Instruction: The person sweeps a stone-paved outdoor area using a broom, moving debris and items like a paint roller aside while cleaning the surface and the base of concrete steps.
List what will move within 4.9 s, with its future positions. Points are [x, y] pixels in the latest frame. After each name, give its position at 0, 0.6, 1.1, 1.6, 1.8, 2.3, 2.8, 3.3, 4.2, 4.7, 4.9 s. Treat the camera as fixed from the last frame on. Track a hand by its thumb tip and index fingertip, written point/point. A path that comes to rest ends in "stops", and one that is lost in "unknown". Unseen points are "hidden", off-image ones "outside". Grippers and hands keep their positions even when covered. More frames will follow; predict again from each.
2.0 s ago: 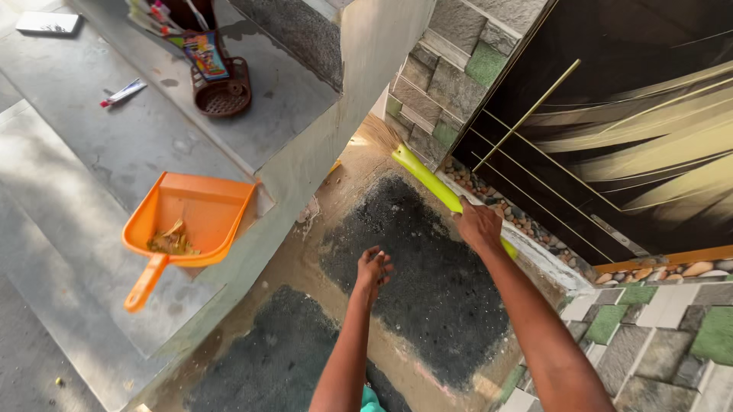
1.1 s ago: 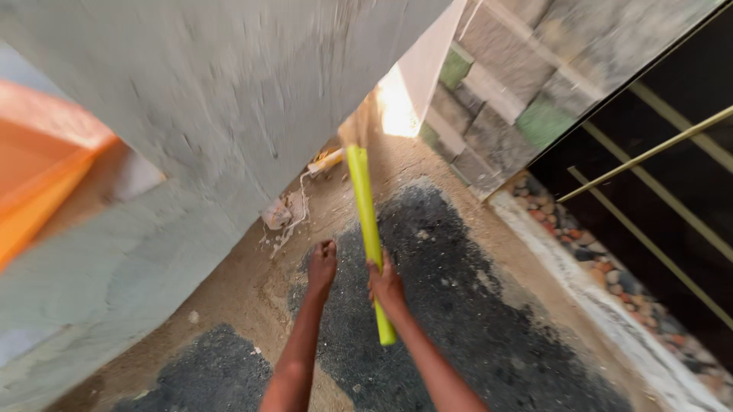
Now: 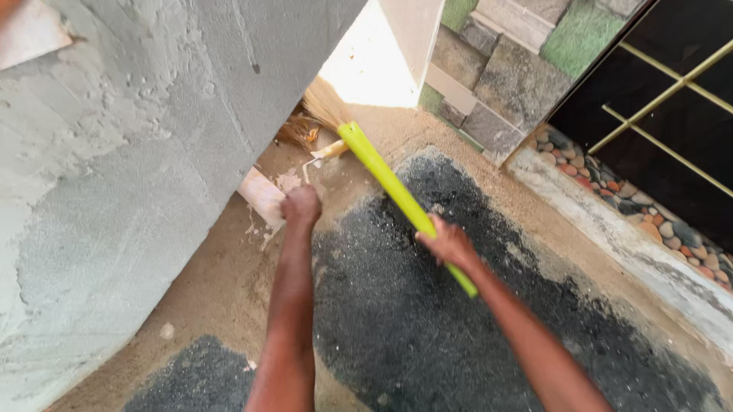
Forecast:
grass broom with lime-yellow handle: [372, 160] [370, 142] [399, 106] [441, 118] [433, 150] [405, 180] [409, 158] [390, 174] [375, 168] [354, 192] [349, 184]
white paint roller with yellow handle: [278, 197] [287, 206] [303, 168] [412, 236] [427, 250] [437, 252] stops
left hand: [309, 195]/[306, 193] [315, 225]/[320, 220] [334, 189]/[344, 179] [459, 238]/[473, 220] [474, 280]/[488, 272] [391, 209]/[381, 193] [351, 200]/[340, 177] [357, 201]/[346, 176] [332, 204]/[330, 173] [345, 216]/[336, 184] [338, 201]/[324, 174]
right hand: [420, 238]/[429, 218] [429, 216]/[445, 196] [455, 144]/[454, 119] [499, 169]/[506, 134] [515, 194]/[511, 165] [479, 201]/[472, 178] [478, 172]/[475, 152] [447, 178]/[447, 163] [414, 172]/[401, 151] [391, 189]/[360, 196] [377, 195]/[350, 184]

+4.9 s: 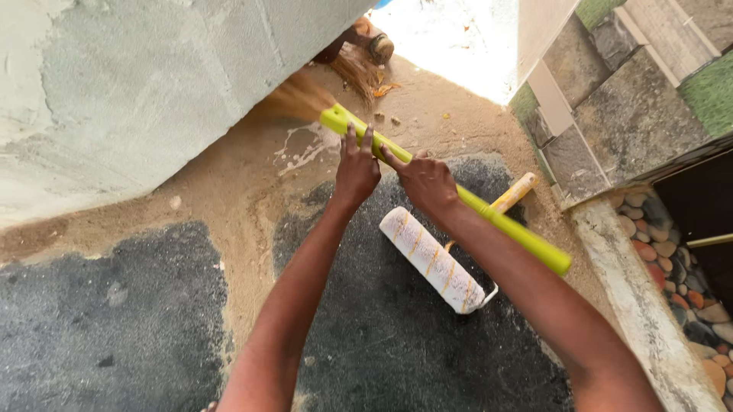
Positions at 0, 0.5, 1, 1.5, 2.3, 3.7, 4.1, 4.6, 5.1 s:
grass broom with lime-yellow handle: [376, 143] [415, 153] [415, 177] [411, 140] [420, 147] stops
grass broom with green handle: [355, 69] [355, 69] [355, 69] [355, 69] [355, 69] hidden hidden [407, 57] [422, 70]
left hand: [368, 160]/[367, 128] [377, 178]/[389, 154] [382, 151]/[392, 144] [363, 108]/[362, 106] [334, 63]/[336, 58] [310, 77]/[308, 73] [322, 75]/[319, 70] [384, 69]/[383, 62] [523, 167]/[547, 148]
right hand: [407, 172]/[384, 148] [447, 172]/[431, 156] [427, 204]/[417, 177] [445, 178]/[431, 151] [339, 123]/[339, 86] [333, 115]/[340, 93] [337, 128]/[349, 118] [366, 121]/[379, 96] [460, 115]/[457, 119]

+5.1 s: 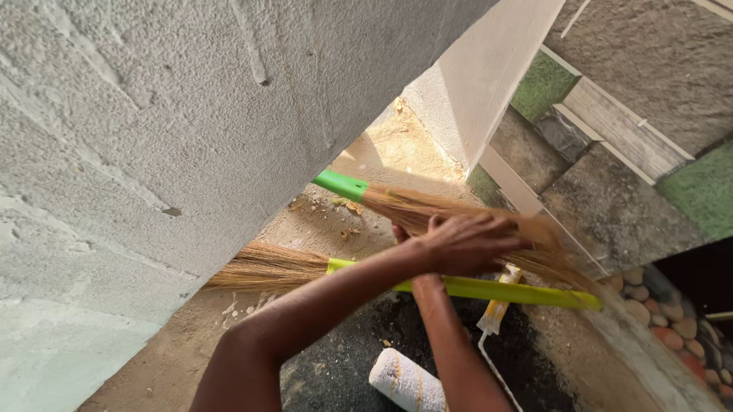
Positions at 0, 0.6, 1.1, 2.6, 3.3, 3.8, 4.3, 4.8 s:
grass broom with lime-yellow handle: [384, 278] [384, 278] [384, 278] [385, 253] [539, 319] [508, 252] [513, 269] [512, 226]
grass broom with green handle: [372, 196] [404, 199] [497, 225] [284, 340] [453, 358] [434, 334] [422, 335] [298, 291]
left hand: [509, 270]/[527, 245] [341, 185]/[347, 173] [411, 202]/[415, 192] [313, 304]/[317, 305] [482, 337]/[489, 350] [439, 286]/[441, 286] [433, 304]/[437, 311] [304, 310]/[288, 289]
right hand: [422, 213]/[419, 212] [510, 235]/[488, 213] [459, 235]/[498, 197] [393, 275]/[390, 236] [567, 347]/[556, 299] [524, 283]/[530, 234] [533, 301]/[534, 254] [529, 260]/[543, 221]

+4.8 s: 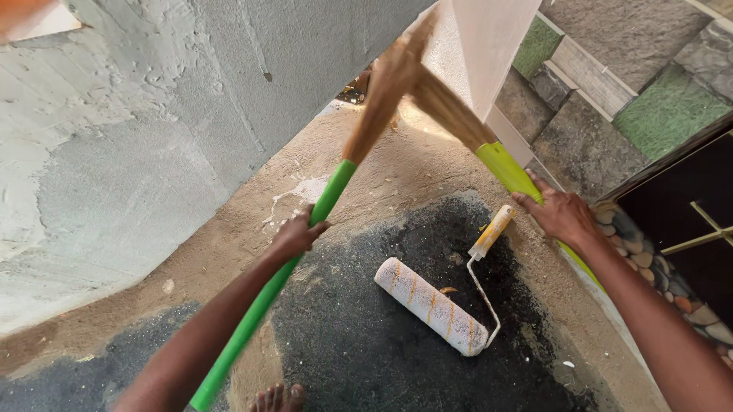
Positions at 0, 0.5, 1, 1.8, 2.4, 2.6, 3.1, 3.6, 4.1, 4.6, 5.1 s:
grass broom with lime-yellow handle: [504, 169] [507, 156] [398, 165] [374, 163] [378, 190] [378, 186] [273, 231] [148, 239] outside hidden hidden
grass broom with green handle: [326, 200] [279, 215] [298, 206] [284, 200] [257, 230] stops
left hand: [328, 225]/[316, 212] [262, 236]/[261, 219] [281, 218]/[294, 203] [310, 176]/[303, 160] [321, 208]/[327, 182] [326, 200]/[329, 176] [264, 185]/[261, 165] outside/[73, 253] unknown
right hand: [515, 198]/[532, 171] [505, 180]/[528, 155] [386, 165]/[403, 151] [373, 175]/[387, 149] [387, 210]/[395, 178] [386, 207]/[398, 175] [281, 178]/[295, 165] [175, 209]/[184, 205] outside unknown

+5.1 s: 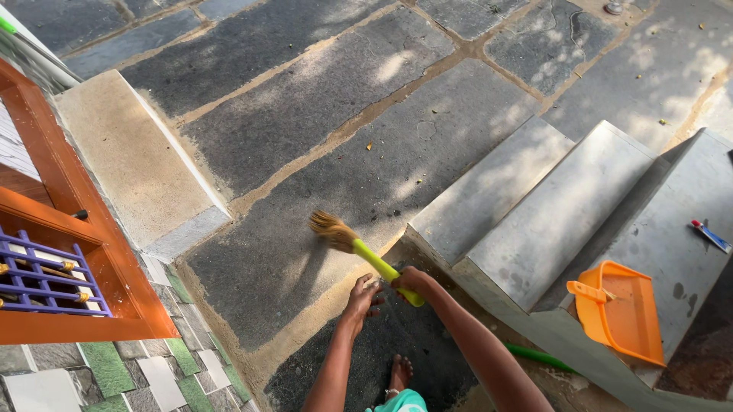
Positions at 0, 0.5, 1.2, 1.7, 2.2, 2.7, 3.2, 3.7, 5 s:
grass broom with lime-yellow handle: [366, 253] [368, 201] [315, 162] [395, 153] [260, 163] [311, 120] [254, 154] [275, 129] [417, 183]
left hand: [376, 284]/[371, 276] [367, 240]/[367, 241] [352, 199]/[357, 205] [313, 189]/[316, 193] [302, 177]/[306, 185] [286, 160]/[288, 165] [272, 166]/[282, 174] [296, 149]/[305, 156] [376, 201]/[377, 204]
right hand: [389, 285]/[391, 285] [406, 252]/[412, 244] [355, 206]/[359, 202] [384, 178]/[394, 189] [300, 192]/[307, 185] [316, 168]/[327, 161] [280, 177]/[292, 173] [305, 161]/[316, 157] [449, 217]/[454, 209]

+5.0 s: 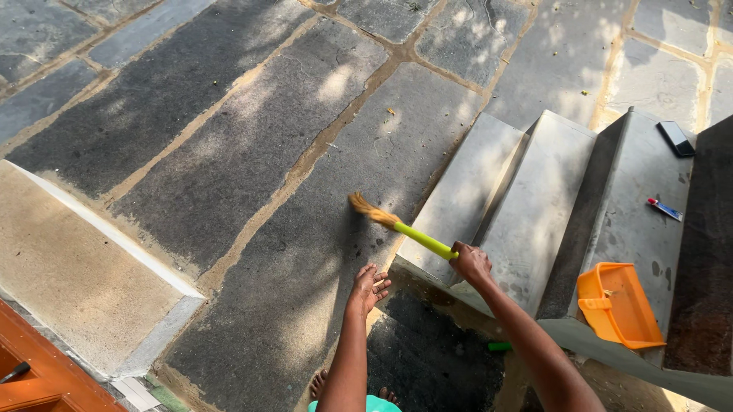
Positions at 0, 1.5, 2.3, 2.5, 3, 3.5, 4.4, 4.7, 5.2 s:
grass broom with lime-yellow handle: [410, 232] [213, 208] [226, 169] [173, 209] [226, 160] [121, 192] [177, 142] [237, 105] [245, 118]
left hand: [375, 264]/[374, 262] [277, 219]/[284, 225] [235, 223]/[242, 225] [222, 225]/[233, 228] [242, 207]/[235, 209] [181, 196]/[179, 196] [211, 155]/[215, 155] [249, 139]/[252, 137] [278, 140]/[279, 140]
right hand: [453, 261]/[454, 251] [279, 231]/[281, 226] [257, 217]/[268, 208] [225, 230]/[232, 226] [242, 210]/[251, 207] [181, 199]/[190, 196] [215, 159]/[221, 163] [256, 137]/[260, 147] [275, 146]/[284, 146]

